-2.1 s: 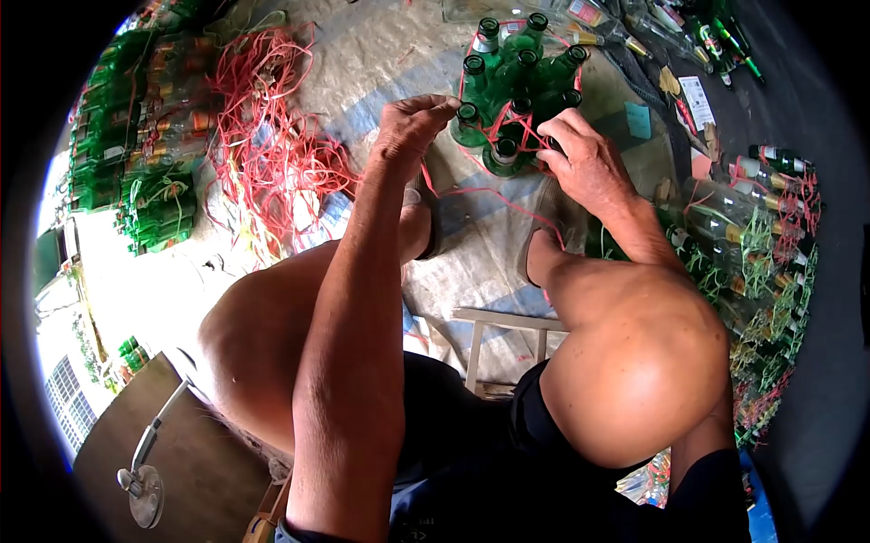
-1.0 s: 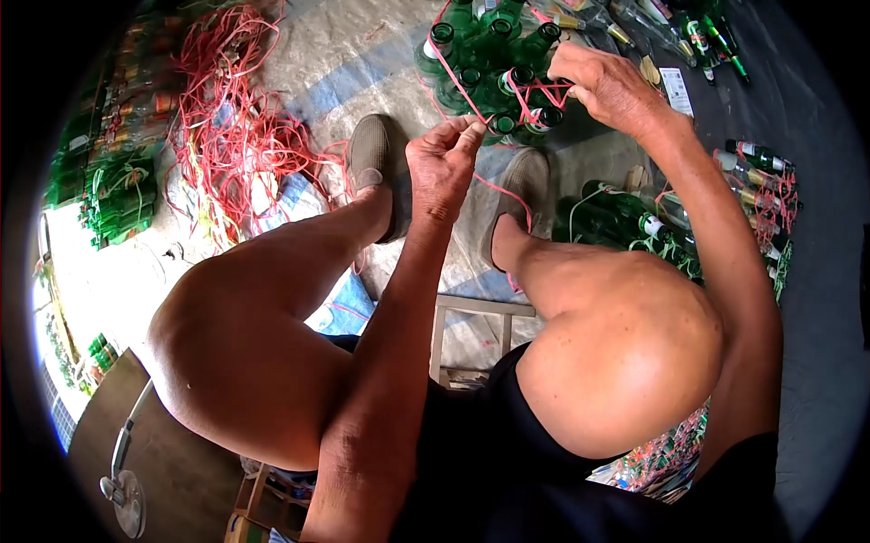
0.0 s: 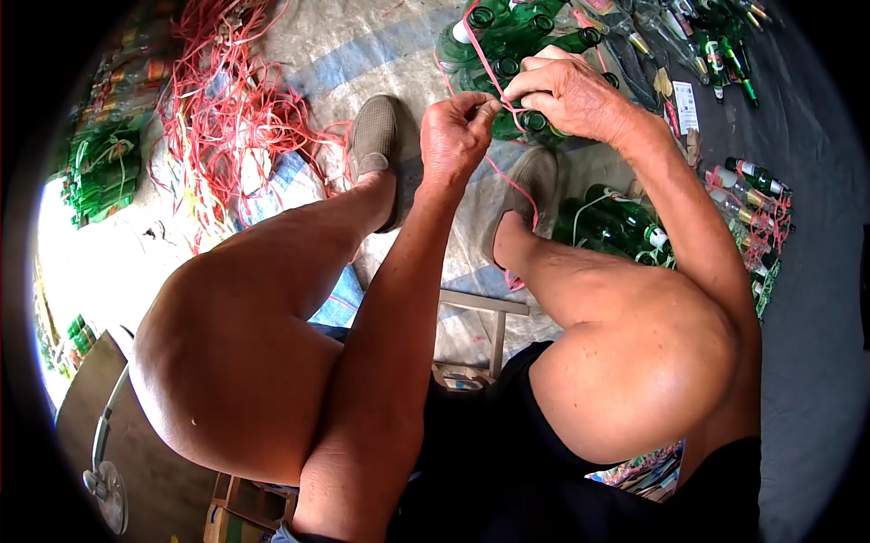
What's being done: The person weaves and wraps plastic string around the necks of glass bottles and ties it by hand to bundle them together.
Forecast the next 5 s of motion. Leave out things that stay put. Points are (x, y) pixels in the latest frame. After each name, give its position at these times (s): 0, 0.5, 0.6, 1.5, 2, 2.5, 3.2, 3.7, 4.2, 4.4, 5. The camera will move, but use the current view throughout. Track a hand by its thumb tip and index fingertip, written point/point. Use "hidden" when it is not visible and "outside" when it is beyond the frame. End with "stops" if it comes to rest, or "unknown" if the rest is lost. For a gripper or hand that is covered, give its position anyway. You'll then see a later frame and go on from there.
red plastic string: (504, 103) (504, 97) (506, 96) (523, 105) (528, 102) (527, 99) (520, 103) (513, 101) (512, 93) (512, 94) (507, 61)
left hand: (496, 105)/(492, 104) (506, 96)/(486, 102) (507, 94)/(492, 101) (518, 95)/(521, 99) (523, 95)/(515, 109) (523, 92)/(518, 108) (520, 95)/(518, 100) (509, 89)/(496, 94) (494, 87)/(489, 87) (504, 69)/(487, 64) (517, 28)/(514, 32)
right hand: (531, 100)/(514, 99) (542, 100)/(515, 100) (543, 98)/(520, 95) (581, 89)/(594, 85) (582, 62)/(586, 60) (577, 59)/(580, 66) (577, 58)/(574, 66) (573, 105)/(583, 95) (571, 113)/(575, 112) (575, 114)/(575, 111) (567, 121)/(575, 123)

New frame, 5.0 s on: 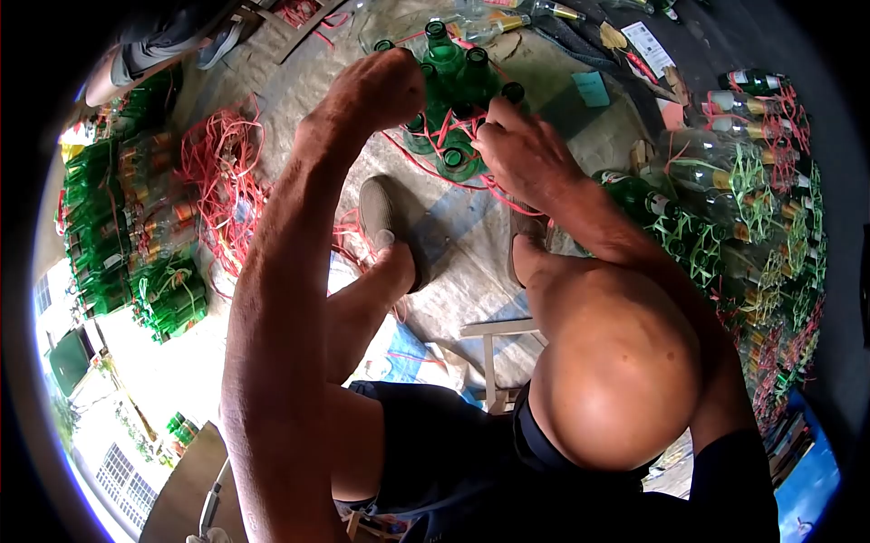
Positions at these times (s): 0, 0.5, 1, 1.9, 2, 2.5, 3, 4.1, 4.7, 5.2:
bundle of green glass bottles: (450, 100) (448, 106) (443, 103) (442, 110) (441, 118) (446, 129) (427, 115) stops
red plastic string: (415, 125) (401, 139) (399, 140) (412, 162) (427, 172) (447, 186) (439, 178) (425, 156) (430, 157) (433, 154)
left hand: (402, 95)/(407, 96) (394, 98)/(393, 98) (394, 125)/(389, 126) (411, 166)/(410, 159) (423, 179)/(425, 171) (446, 192)/(443, 185) (439, 181)/(439, 178) (426, 161)/(428, 157) (434, 157)/(433, 157) (427, 162)/(425, 156)
right hand: (487, 147)/(494, 145) (487, 149)/(486, 142) (487, 156)/(488, 141) (516, 144)/(510, 126) (526, 139)/(513, 119) (535, 126)/(513, 109) (480, 147)/(473, 104) (463, 123)/(464, 87) (523, 184)/(527, 152) (544, 165)/(534, 151)

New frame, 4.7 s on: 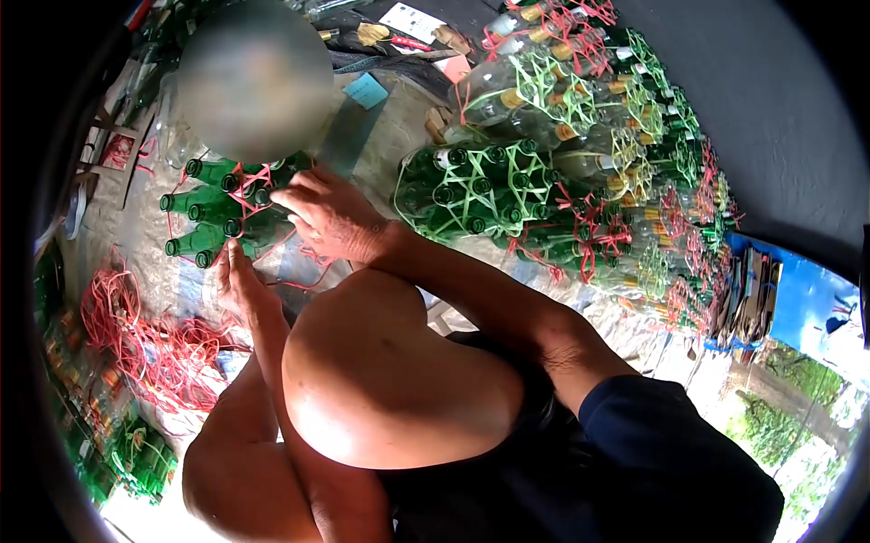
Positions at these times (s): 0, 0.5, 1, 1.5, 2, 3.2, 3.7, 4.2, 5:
red plastic string: (231, 240) (236, 235) (232, 241) (225, 251) (223, 252) (218, 253) (222, 249) (224, 250) (220, 268)
left hand: (232, 239)/(235, 238) (233, 245)/(232, 240) (232, 241)/(236, 237) (229, 244)/(241, 245) (226, 246)/(241, 248) (225, 248)/(242, 254) (223, 249)/(239, 249) (228, 262)/(238, 260) (222, 278)/(230, 275)
right hand: (294, 223)/(278, 197) (294, 199)/(279, 194) (216, 220)/(209, 233) (225, 230)/(225, 244) (220, 234)/(220, 237) (178, 205)/(176, 199) (181, 208)/(179, 202) (185, 208)/(186, 208) (217, 239)/(194, 224)

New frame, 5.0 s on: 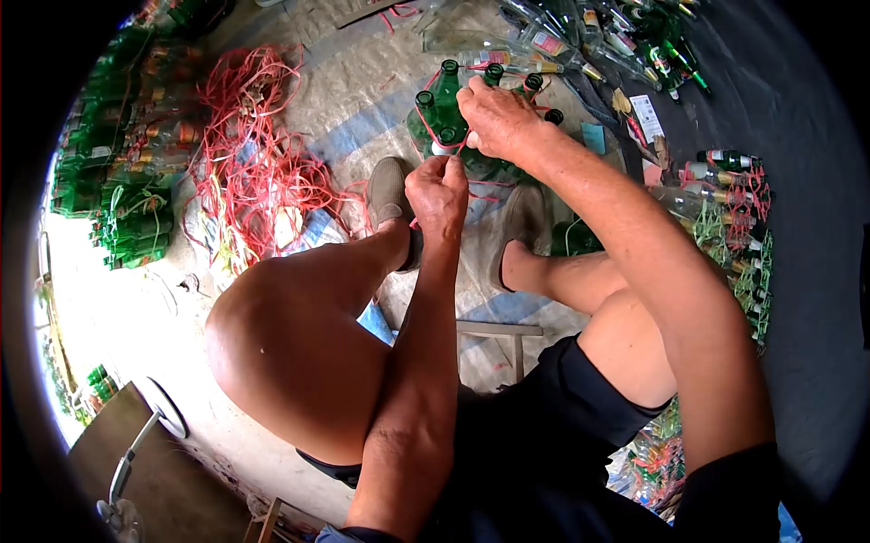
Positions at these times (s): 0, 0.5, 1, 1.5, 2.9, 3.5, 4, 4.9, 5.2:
bundle of green glass bottles: (478, 119) (483, 119) (483, 119) (477, 121) (482, 133) (484, 145) stops
red plastic string: (455, 151) (465, 150) (425, 157) (429, 157) (459, 173) (495, 208) (487, 241) (499, 304) (508, 322)
left hand: (453, 159)/(454, 163) (458, 150)/(455, 151) (439, 117)/(433, 118) (430, 133)/(425, 133) (460, 179)/(459, 173) (498, 213)/(496, 206) stops
right hand: (476, 131)/(471, 103) (472, 131)/(474, 107) (477, 122)/(470, 105) (472, 133)/(474, 106) (516, 165)/(520, 154) (547, 172)/(533, 154) (489, 292)/(484, 280) (553, 347)/(549, 345) (564, 370)/(565, 370)

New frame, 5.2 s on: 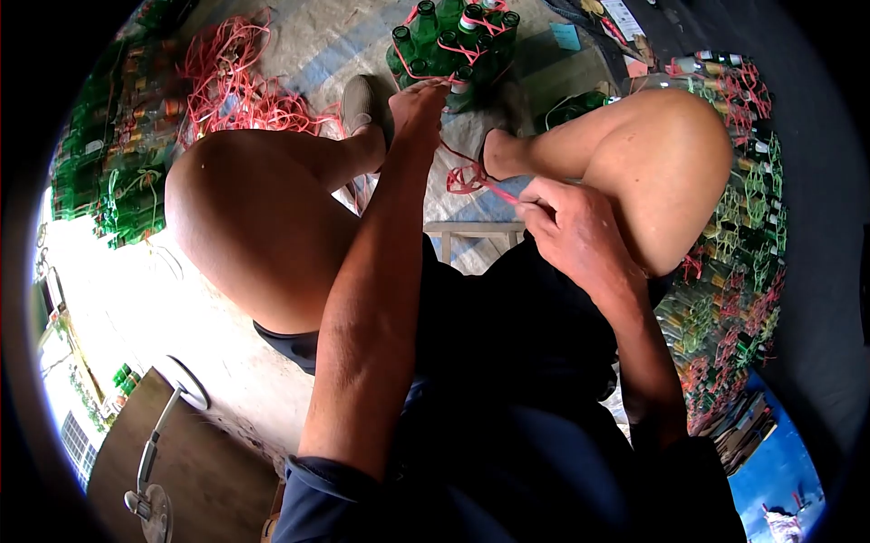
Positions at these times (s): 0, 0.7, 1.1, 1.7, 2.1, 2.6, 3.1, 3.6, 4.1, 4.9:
red plastic string: (469, 174) (492, 278) (491, 190) (448, 146) (446, 79) (427, 74) (422, 76) (420, 73) (439, 71) (437, 68)
left hand: (446, 84)/(448, 84) (446, 81)/(446, 81) (447, 83)/(447, 83) (447, 81)/(450, 80) (444, 80)/(447, 80) (433, 75)/(434, 80) (427, 74)/(424, 85) (429, 73)/(428, 81) (432, 66)/(433, 79) (428, 69)/(435, 81)
right hand: (532, 204)/(533, 205) (627, 437)/(639, 419) (536, 261)/(546, 260) (480, 158)/(476, 156) (458, 63)/(451, 62) (446, 73)/(432, 73) (445, 72)/(438, 78) (443, 65)/(437, 67) (452, 47)/(446, 45) (445, 17)/(447, 14)

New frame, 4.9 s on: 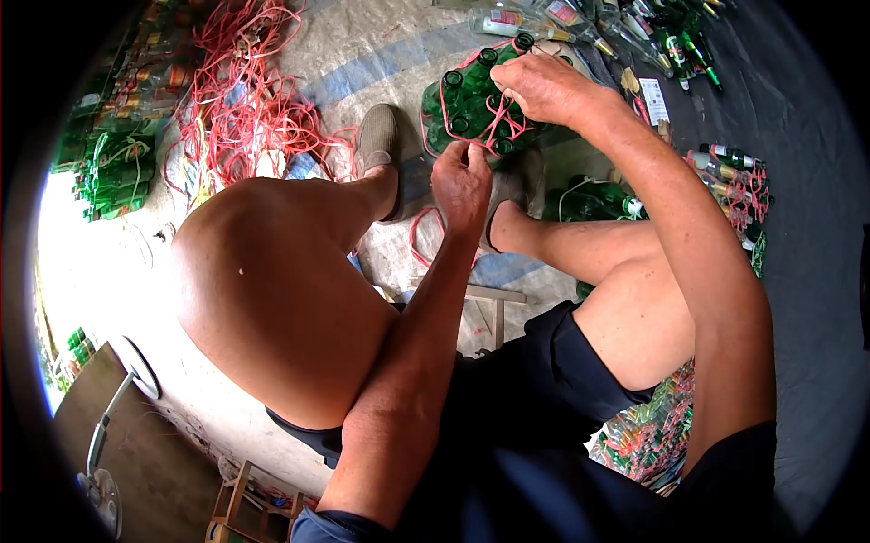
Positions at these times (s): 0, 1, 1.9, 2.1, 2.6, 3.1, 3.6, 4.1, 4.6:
red plastic string: (487, 144) (480, 146) (481, 150) (480, 152) (436, 152) (443, 140) (442, 127) (445, 120) (443, 114)
left hand: (477, 142)/(479, 155) (471, 151)/(474, 153) (466, 143)/(461, 146) (472, 133)/(465, 131) (463, 109)/(453, 105) (452, 112)/(447, 108) (433, 122)/(432, 120) (441, 122)/(438, 119) (445, 112)/(439, 115)
right hand: (513, 88)/(516, 85) (500, 108)/(503, 90) (501, 138)/(503, 102) (501, 131)/(508, 112) (504, 135)/(508, 110) (499, 137)/(507, 96) (497, 138)/(507, 94) (488, 114)/(480, 100) (474, 117)/(446, 112)

